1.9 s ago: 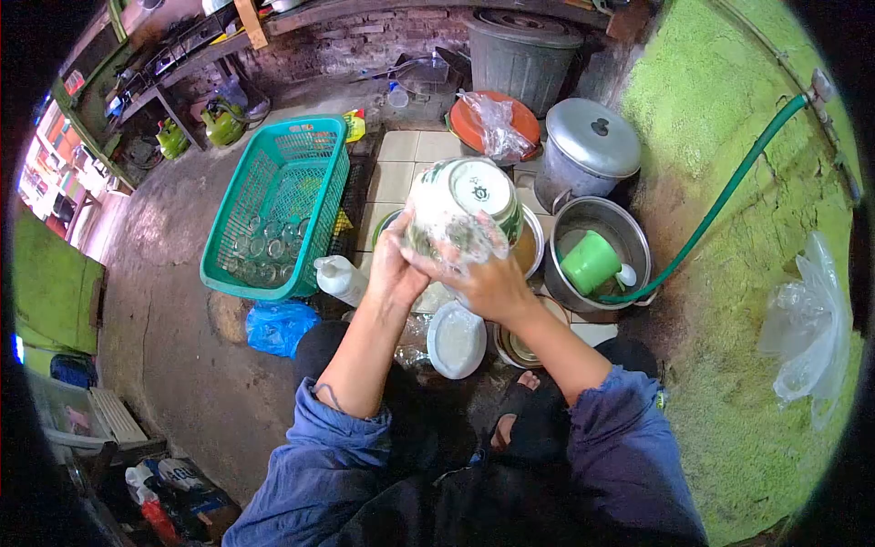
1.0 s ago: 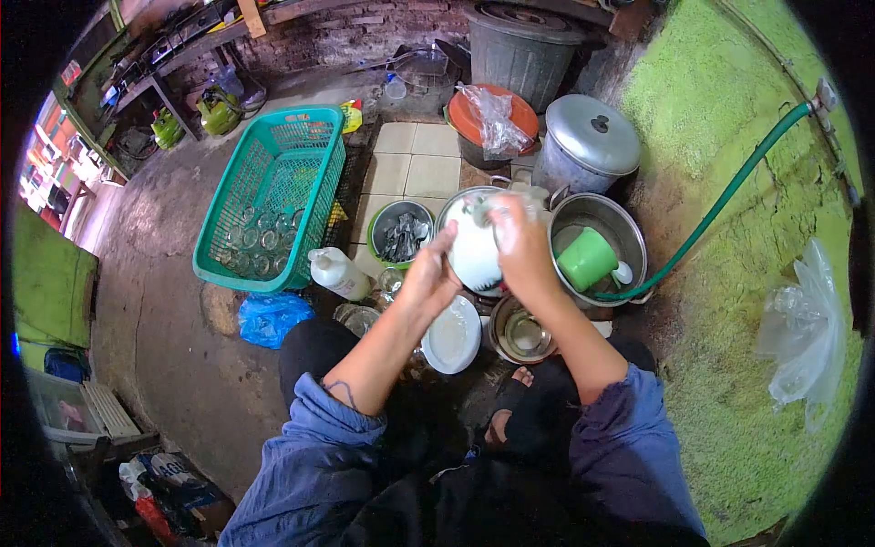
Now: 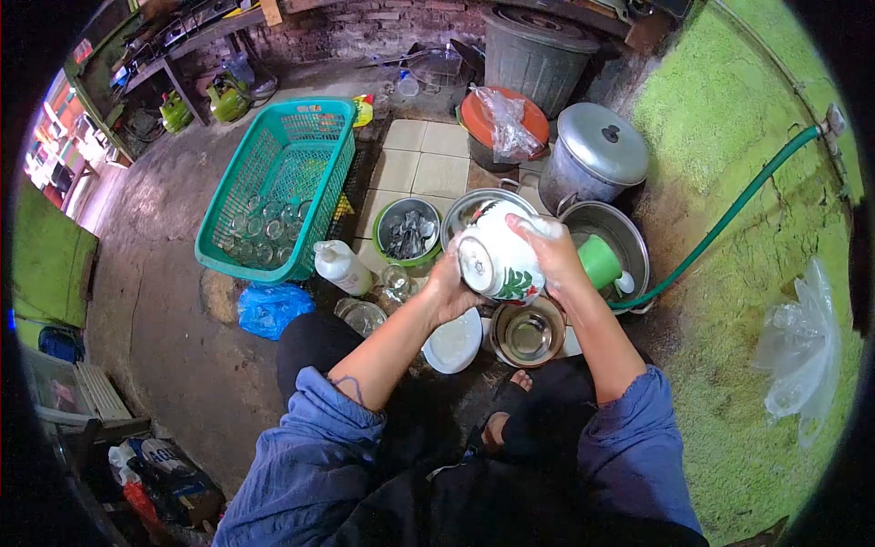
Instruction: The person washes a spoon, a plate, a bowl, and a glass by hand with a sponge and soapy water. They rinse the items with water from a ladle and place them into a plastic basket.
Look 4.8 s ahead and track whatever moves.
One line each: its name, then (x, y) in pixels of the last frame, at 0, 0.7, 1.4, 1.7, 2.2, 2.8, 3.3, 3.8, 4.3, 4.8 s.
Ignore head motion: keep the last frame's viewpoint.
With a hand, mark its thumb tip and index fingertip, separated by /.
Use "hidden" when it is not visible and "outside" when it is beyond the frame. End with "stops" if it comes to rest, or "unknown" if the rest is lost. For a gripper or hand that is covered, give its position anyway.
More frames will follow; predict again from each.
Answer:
white floral ceramic bowl: (500, 253) (477, 233) (492, 237) (485, 232) (491, 245) (474, 232) (476, 231) (489, 241) (482, 243) (478, 246)
soapy sponge: (537, 228) (461, 258) (480, 233) (479, 220) (483, 221) (483, 244) (443, 260) (467, 242) (456, 244) (449, 273)
left hand: (460, 231)/(492, 240) (432, 209)/(459, 213) (450, 214)/(465, 211) (439, 211)/(449, 203) (451, 208)/(471, 212) (426, 210)/(432, 208) (431, 219)/(453, 224) (441, 226)/(453, 219) (436, 227)/(447, 215) (431, 230)/(436, 221)
right hand: (513, 217)/(506, 219) (479, 279)/(471, 262) (511, 233)/(495, 219) (500, 239)/(491, 219) (500, 226)/(493, 214) (501, 243)/(502, 240) (455, 261)/(442, 243) (481, 229)/(481, 210) (459, 241)/(453, 225) (450, 265)/(448, 245)

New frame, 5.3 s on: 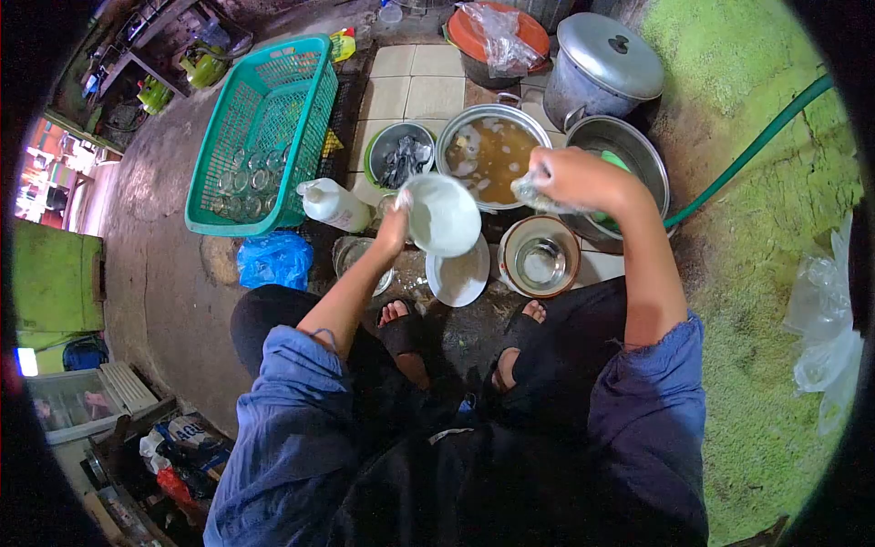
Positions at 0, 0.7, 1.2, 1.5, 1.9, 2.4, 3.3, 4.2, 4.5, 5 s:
white floral ceramic bowl: (440, 215) (457, 256) stops
soapy sponge: (536, 194) (565, 193) (573, 184) (578, 195) (577, 202) (578, 171) (541, 64) (496, 82) (491, 67) (514, 68)
small steel dish: hidden hidden hidden hidden hidden (492, 137) (509, 110) (487, 118) (489, 103) (502, 113)
left hand: (404, 196)/(413, 199) (431, 257)/(435, 258) (486, 163)/(486, 159) (489, 188)/(482, 184) (492, 179)/(491, 174) (487, 123)/(480, 124) (511, 125)/(516, 104) (467, 92)/(494, 91) (458, 88)/(484, 89) (470, 95)/(498, 94)
right hand: (535, 180)/(540, 177) (569, 180)/(575, 178) (585, 170)/(588, 170) (592, 180)/(594, 178) (588, 186)/(595, 188) (595, 160)/(591, 162) (535, 60)/(541, 57) (479, 73)/(505, 70) (509, 58)/(519, 35) (517, 56)/(523, 53)

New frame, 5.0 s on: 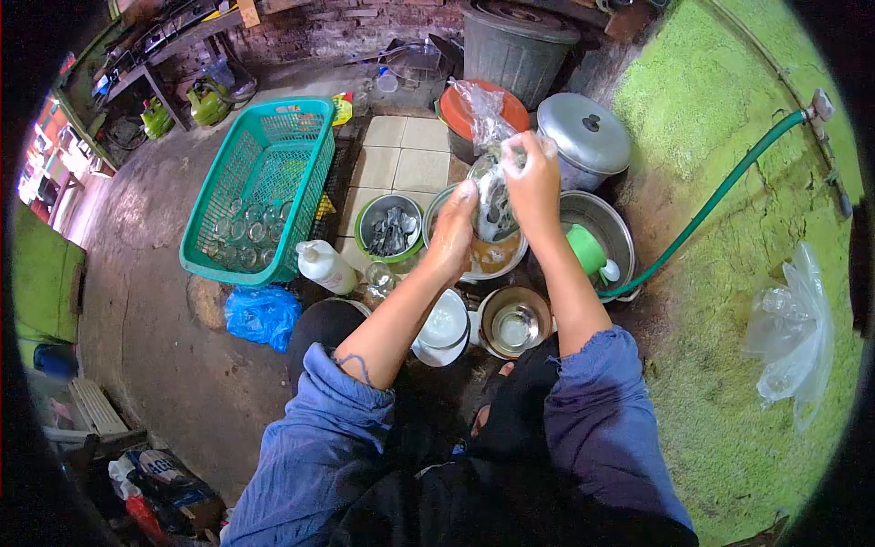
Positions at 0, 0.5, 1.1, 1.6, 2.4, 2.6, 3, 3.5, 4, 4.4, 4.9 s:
soapy sponge: (505, 161) (479, 196) (526, 164) (468, 195) (432, 204) (463, 194) (438, 205) (446, 218) (460, 199) (464, 193) (470, 190)
small steel dish: (492, 198) (446, 160) (505, 210) (471, 219) (445, 217) (450, 220) (447, 216) (435, 190) (446, 196) (441, 195) (452, 193)
left hand: (468, 183)/(489, 181) (406, 157)/(424, 145) (483, 196)/(496, 189) (442, 184)/(468, 185) (399, 180)/(447, 164) (414, 180)/(465, 169) (402, 186)/(449, 179) (386, 158)/(446, 156) (411, 171)/(449, 169) (408, 174)/(439, 166) (421, 182)/(448, 185)
right hand: (508, 151)/(513, 148) (480, 199)/(485, 193) (517, 160)/(522, 155) (467, 188)/(480, 196) (442, 239)/(433, 201) (460, 212)/(458, 172) (420, 227)/(437, 180) (443, 234)/(430, 213) (462, 223)/(455, 200) (469, 221)/(461, 205) (474, 211)/(466, 197)

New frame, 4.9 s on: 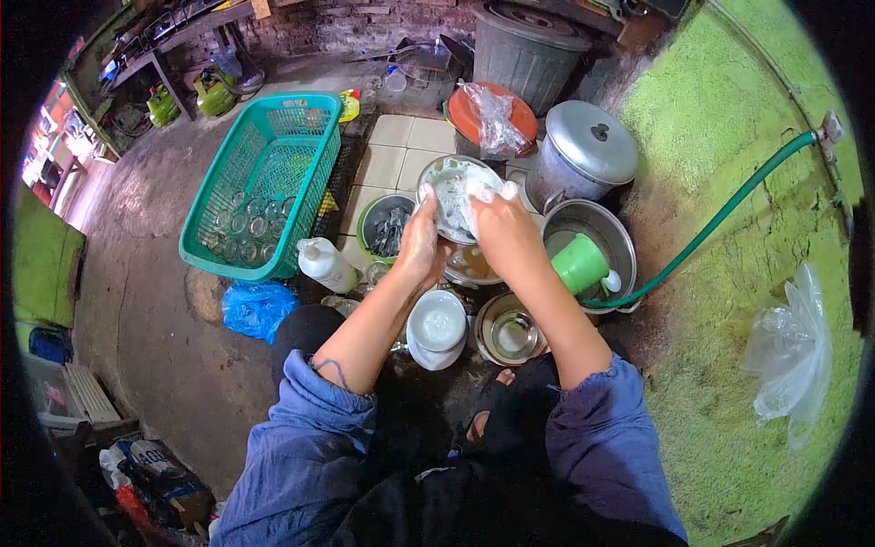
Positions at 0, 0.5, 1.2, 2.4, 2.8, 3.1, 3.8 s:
soapy sponge: (479, 196) (476, 201) (448, 228) (475, 225) (473, 286) (537, 219) (549, 220)
small steel dish: (459, 198) (454, 192) (444, 190) (463, 242) (457, 246) (469, 285) (517, 328)
left hand: (429, 185)/(456, 189) (422, 183)/(430, 175) (403, 177)/(421, 178) (429, 217)/(453, 224) (422, 223)/(437, 223) (466, 280)/(458, 275) (493, 298)/(497, 298)
right hand: (481, 217)/(474, 203) (477, 225)/(474, 220) (458, 254)/(450, 241) (483, 244)/(472, 235) (466, 285)/(462, 283) (536, 214)/(527, 207) (548, 209)/(538, 205)

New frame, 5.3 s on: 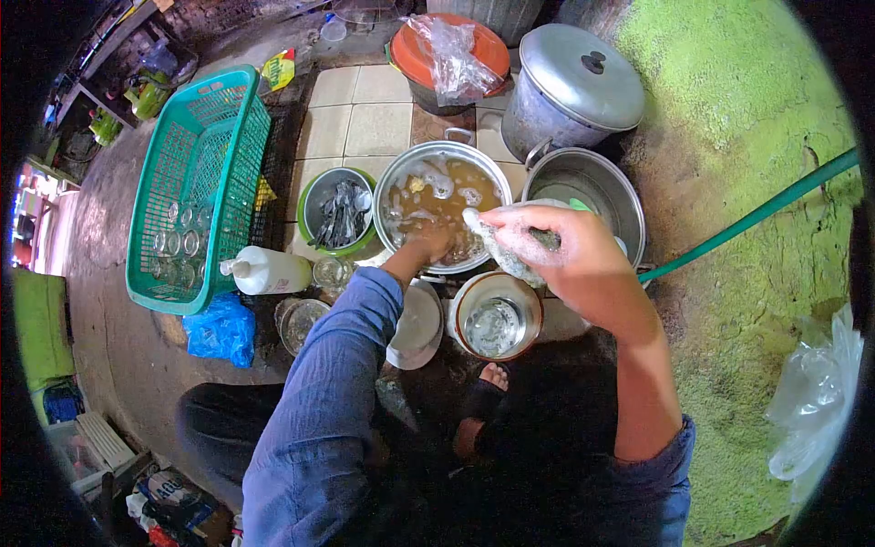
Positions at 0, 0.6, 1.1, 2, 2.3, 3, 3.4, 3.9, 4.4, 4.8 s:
soapy sponge: (509, 246) (513, 240) (506, 241) (499, 255) (503, 255) (513, 235) (520, 225) (532, 226) (563, 235) (597, 386)
left hand: (458, 238)/(454, 229) (426, 193)/(423, 190) (447, 214)/(442, 211) (434, 236)/(429, 235) (436, 238)/(432, 238) (476, 227)/(471, 231) (503, 210)/(499, 216) (468, 165)/(465, 174) (331, 248)/(333, 247) (350, 296)/(354, 294)
right hand: (505, 236)/(494, 219) (512, 231)/(502, 218) (502, 234)/(494, 216) (488, 249)/(479, 230) (495, 250)/(485, 231) (512, 223)/(504, 208) (515, 225)/(505, 202) (530, 223)/(522, 203) (589, 222)/(574, 196) (648, 433)/(638, 427)

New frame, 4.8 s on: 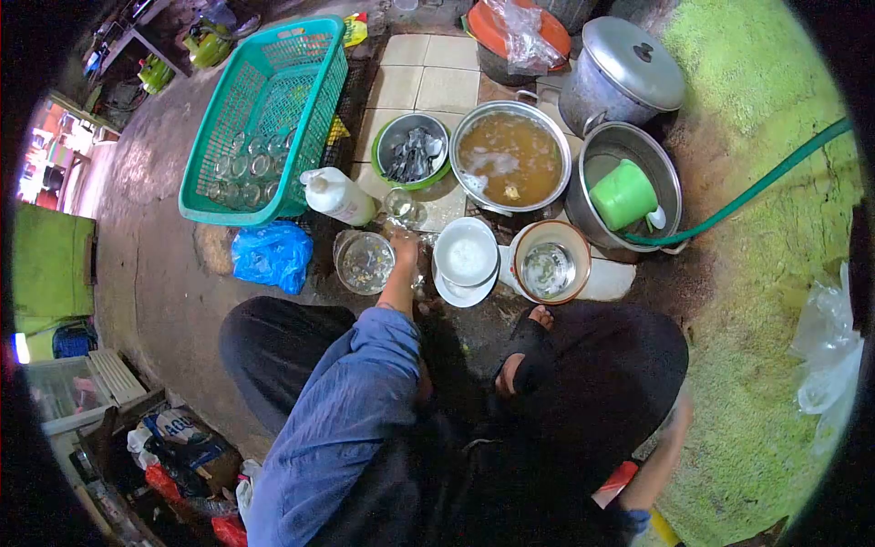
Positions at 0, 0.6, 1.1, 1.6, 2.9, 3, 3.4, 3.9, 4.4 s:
soapy sponge: (658, 277) (646, 391) (635, 434) hidden hidden hidden hidden hidden hidden
clear glass mug: (403, 209) (402, 232) (394, 247) (354, 237) (344, 273) (343, 273) (371, 207) (276, 226) (266, 221)
yellowish soap container: hidden hidden (619, 446) (619, 446) hidden hidden (748, 225) (353, 184) hidden
left hand: (411, 233)/(414, 232) (392, 207)/(390, 222) (394, 220)/(374, 223) (365, 198)/(342, 208) (363, 243)/(340, 234) (363, 239)/(342, 235) (354, 183)/(352, 194) (280, 214)/(280, 227) (271, 219)/(269, 230)
right hand: (683, 380)/(673, 376) (632, 429)/(627, 421) (651, 424)/(640, 420) (617, 421)/(612, 415) (623, 427)/(632, 426) (640, 425)/(649, 420) (760, 230)/(766, 189) (362, 158)/(356, 168) (329, 183)/(334, 178)

